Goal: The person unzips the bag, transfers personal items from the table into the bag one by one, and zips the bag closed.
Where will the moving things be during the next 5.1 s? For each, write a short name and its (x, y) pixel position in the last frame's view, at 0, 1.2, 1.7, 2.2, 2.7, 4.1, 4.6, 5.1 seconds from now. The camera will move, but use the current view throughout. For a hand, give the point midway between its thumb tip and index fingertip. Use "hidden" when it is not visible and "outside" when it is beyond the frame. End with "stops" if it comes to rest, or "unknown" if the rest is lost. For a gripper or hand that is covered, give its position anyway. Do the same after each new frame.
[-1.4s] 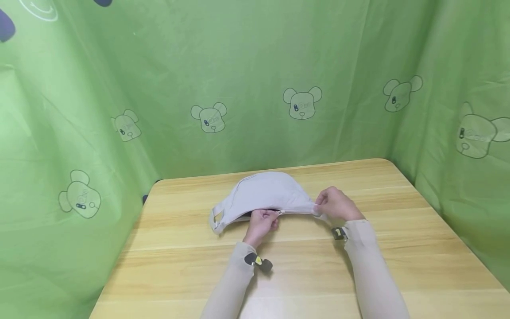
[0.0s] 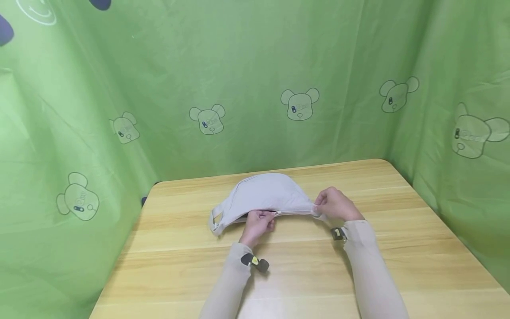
left hand: (287, 214) (285, 215) (283, 215) (283, 215) (281, 215) (278, 216) stops

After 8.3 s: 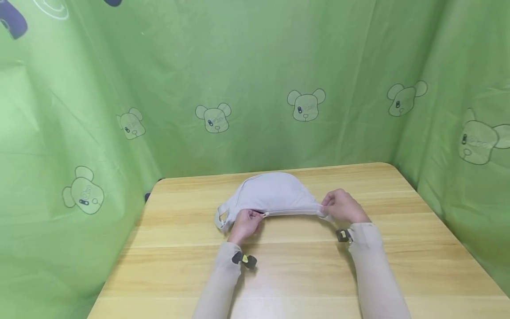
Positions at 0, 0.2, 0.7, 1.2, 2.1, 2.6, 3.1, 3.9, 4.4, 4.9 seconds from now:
left hand: (275, 218) (274, 218) (273, 218) (272, 218) (270, 217) (268, 217) (266, 216) (264, 216) (261, 216) (260, 218)

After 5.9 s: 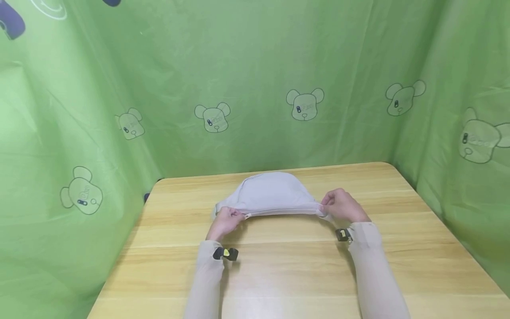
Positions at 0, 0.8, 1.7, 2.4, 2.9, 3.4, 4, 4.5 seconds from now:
left hand: (257, 218) (252, 218) (244, 219) stops

